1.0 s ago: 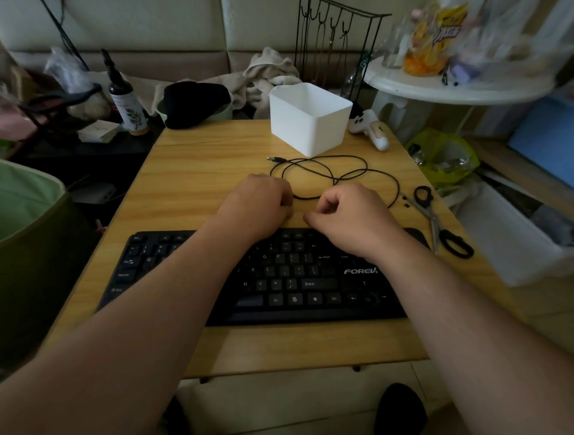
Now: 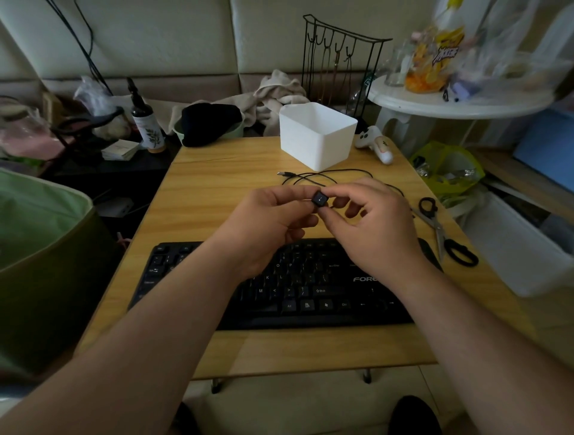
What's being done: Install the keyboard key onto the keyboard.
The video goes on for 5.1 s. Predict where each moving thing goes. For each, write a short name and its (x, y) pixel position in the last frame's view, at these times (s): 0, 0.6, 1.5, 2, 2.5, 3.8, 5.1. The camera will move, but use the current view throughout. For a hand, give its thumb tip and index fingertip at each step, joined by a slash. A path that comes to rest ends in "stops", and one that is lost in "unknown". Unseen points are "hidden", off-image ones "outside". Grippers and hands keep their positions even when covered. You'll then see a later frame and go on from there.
small black keycap: (319, 199) (324, 204) (367, 253) (396, 284) (389, 274) (375, 301) hidden
left hand: (311, 208)/(322, 199) (316, 203)/(326, 207) (350, 265)/(377, 254) (384, 281)/(394, 271) (377, 272)/(382, 275) (373, 294)/(373, 287) (367, 291)/(377, 272)
right hand: (323, 210)/(322, 191) (319, 213)/(315, 192) (396, 306)/(391, 286) (394, 298)/(384, 261) (396, 282)/(392, 259) (371, 298)/(367, 298) (407, 299)/(374, 291)

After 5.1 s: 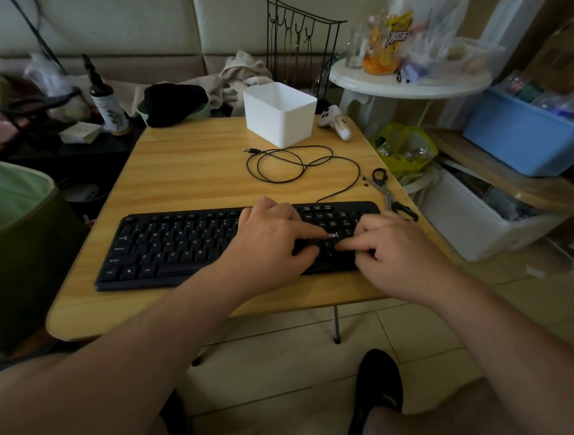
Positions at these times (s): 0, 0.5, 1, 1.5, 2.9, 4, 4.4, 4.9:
left hand: (320, 242)/(329, 227) (326, 256)/(334, 244) (329, 263)/(345, 242) (352, 254)/(348, 244) (319, 260)/(315, 249) (262, 273)/(259, 225) (196, 263)/(197, 221) (195, 272)/(168, 214)
right hand: (354, 248)/(327, 243) (357, 258)/(334, 250) (381, 232)/(363, 222) (381, 221)/(364, 212) (356, 259)/(333, 255) (268, 264)/(266, 218) (313, 252)/(320, 209) (327, 257)/(348, 193)

